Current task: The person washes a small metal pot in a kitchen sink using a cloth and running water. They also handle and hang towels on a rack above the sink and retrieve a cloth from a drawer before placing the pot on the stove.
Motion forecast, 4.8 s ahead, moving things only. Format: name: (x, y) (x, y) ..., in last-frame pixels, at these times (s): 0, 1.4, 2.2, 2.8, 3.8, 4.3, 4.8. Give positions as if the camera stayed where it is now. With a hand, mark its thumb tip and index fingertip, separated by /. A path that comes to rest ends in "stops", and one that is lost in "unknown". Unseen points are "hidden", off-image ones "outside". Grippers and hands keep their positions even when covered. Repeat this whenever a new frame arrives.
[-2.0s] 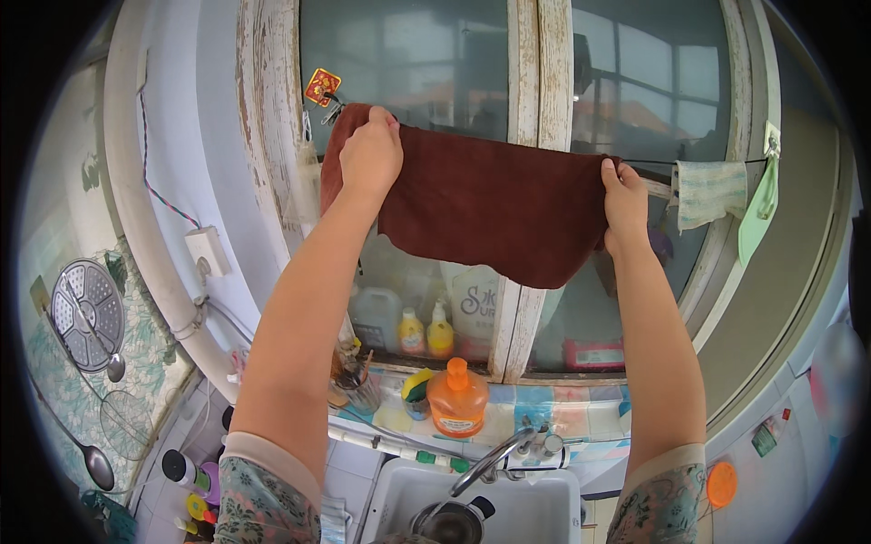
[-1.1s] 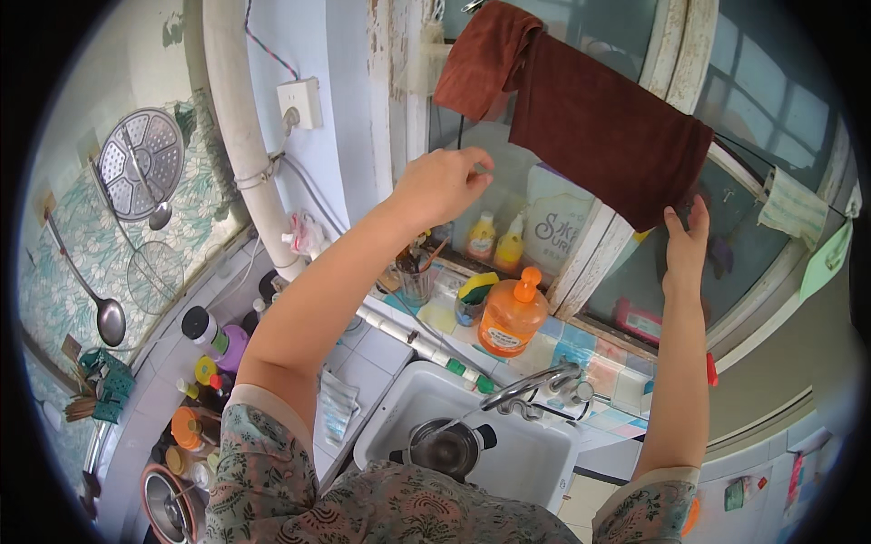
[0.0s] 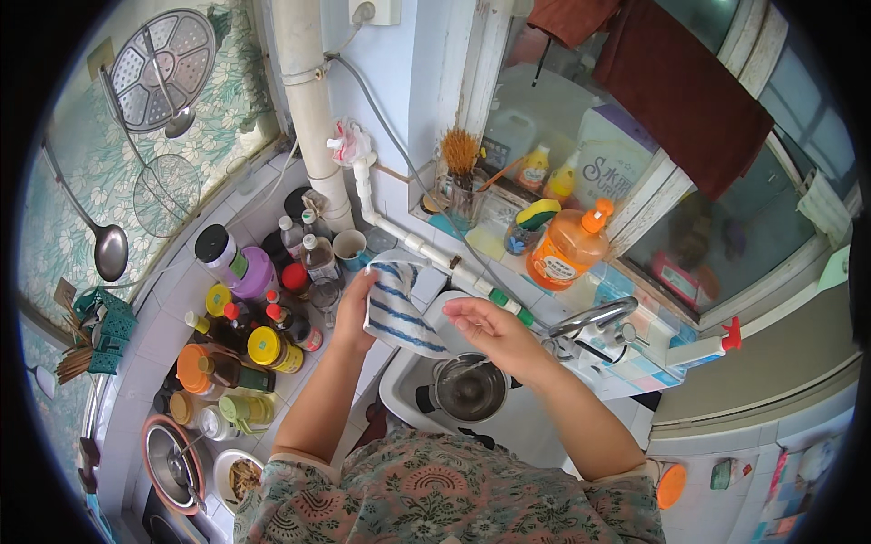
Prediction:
blue and white striped cloth: (399, 310) (798, 171) (759, 149) (764, 155) (750, 153) (774, 158) (770, 174)
left hand: (376, 273)/(387, 269) (823, 134)/(811, 143) (778, 119)/(748, 95) (770, 122)/(757, 106) (779, 146)/(753, 126) (788, 151)/(786, 127) (470, 299)/(470, 296)
right hand: (457, 325)/(448, 308) (815, 189)/(815, 175) (811, 167)/(807, 168) (806, 159)/(808, 159) (805, 182)/(815, 164) (766, 255)/(783, 231) (583, 398)/(581, 386)

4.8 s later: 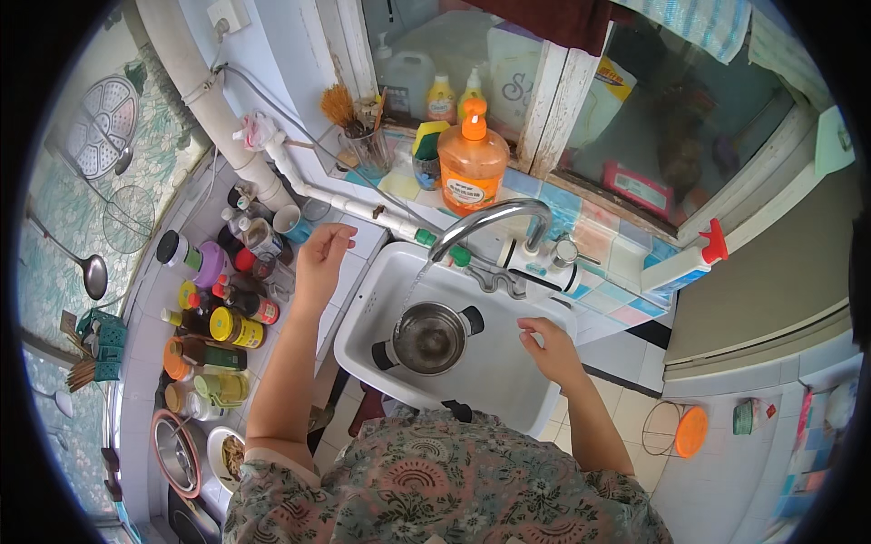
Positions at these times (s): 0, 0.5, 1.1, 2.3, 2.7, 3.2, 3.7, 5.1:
small steel pot with black handles: (429, 339) (429, 339) (434, 343) (434, 345) (443, 349) (496, 371) (515, 378) outside
left hand: (350, 237)/(356, 235) (376, 350)/(372, 338) (389, 359)/(385, 345) (388, 362)/(380, 351) (395, 355)/(386, 345) (433, 360)/(431, 363) (453, 342)/(450, 335) outside
right hand: (525, 337)/(524, 323) (470, 374)/(472, 366) (555, 328)/(572, 304) (485, 320)/(488, 325) (507, 330)/(498, 336) (571, 353)/(563, 352) (599, 402)/(591, 395) outside

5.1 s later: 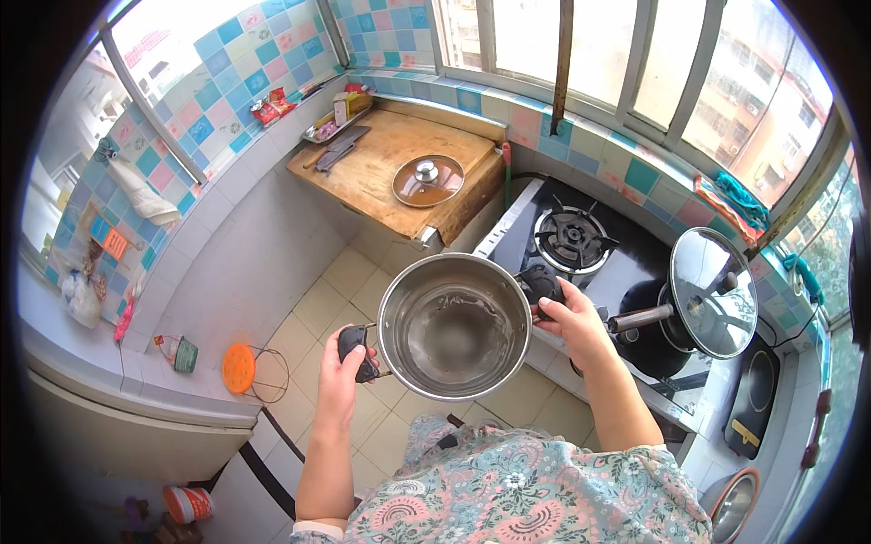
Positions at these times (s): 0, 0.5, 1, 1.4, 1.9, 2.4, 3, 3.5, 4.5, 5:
small steel pot with black handles: (455, 326) (532, 230) (578, 207) (581, 209) stops
pale cabinet door: hidden hidden hidden hidden hidden (372, 237) (372, 237) (370, 243) (341, 250) (350, 262)
left hand: (359, 346)/(355, 328) (457, 198)/(461, 194) (514, 170)/(516, 174) (524, 173)/(525, 177) (493, 194)/(492, 187) (323, 245)/(328, 248) (276, 241)/(281, 240) (285, 226)/(289, 227) (289, 239)/(296, 229) (311, 232)/(307, 222)
right hand: (543, 300)/(542, 280) (614, 243)/(610, 236) (637, 211)/(635, 212) (639, 217)/(638, 218) (672, 201)/(673, 198) (378, 230)/(374, 229) (316, 225)/(320, 221) (332, 228)/(340, 211) (286, 260)/(289, 242) (312, 234)/(317, 219)

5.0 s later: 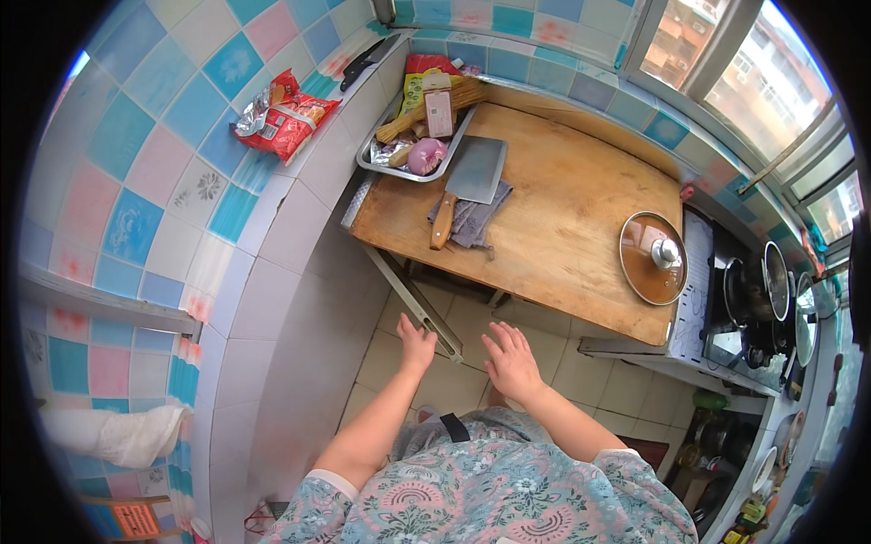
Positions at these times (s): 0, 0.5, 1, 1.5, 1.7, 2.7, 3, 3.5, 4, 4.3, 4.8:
small steel pot with black handles: (762, 284) (762, 284) (762, 284) (762, 284) (762, 284) (797, 306) (817, 361) (805, 436) (805, 419) (812, 395) (812, 357)
glass lid with silver knob: (653, 257) (653, 257) (650, 261) (639, 250) stops
left hand: (432, 332)/(406, 312) (489, 319)/(485, 300) (622, 278)/(625, 258) (655, 256)/(668, 240) (709, 286)/(712, 272) (796, 276)/(790, 276) (827, 330)/(820, 327) (810, 410)/(804, 412) (811, 400)/(805, 399) (817, 377)/(811, 376) (808, 343)/(805, 342)
right hand: (489, 364)/(486, 337) (616, 303)/(622, 278) (645, 260)/(658, 241) (706, 283)/(710, 271) (775, 303)/(780, 298) (820, 321)/(814, 316) (828, 389)/(824, 381) (809, 462)/(809, 455) (808, 445)/(807, 440) (817, 416)/(815, 413) (820, 371)/(818, 368)

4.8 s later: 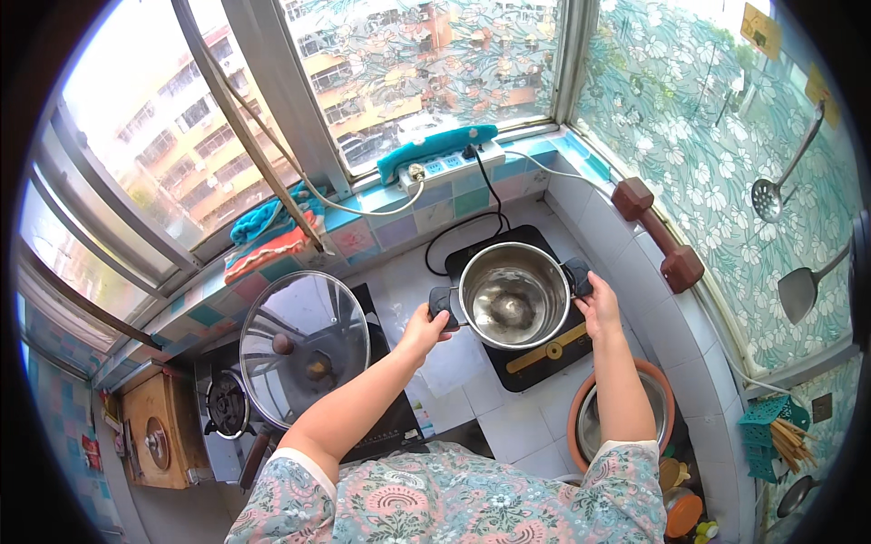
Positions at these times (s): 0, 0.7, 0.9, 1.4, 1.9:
small steel pot with black handles: (514, 295) (515, 273) (515, 272) (502, 259) (502, 259)
left hand: (446, 310)/(448, 309) (457, 287)/(456, 286) (456, 287)/(443, 275) (460, 285)/(441, 259) (463, 279)/(447, 252)
right hand: (591, 274)/(585, 271) (579, 255)/(578, 257) (544, 213)/(560, 194) (474, 151)/(479, 146) (476, 152)/(483, 147)

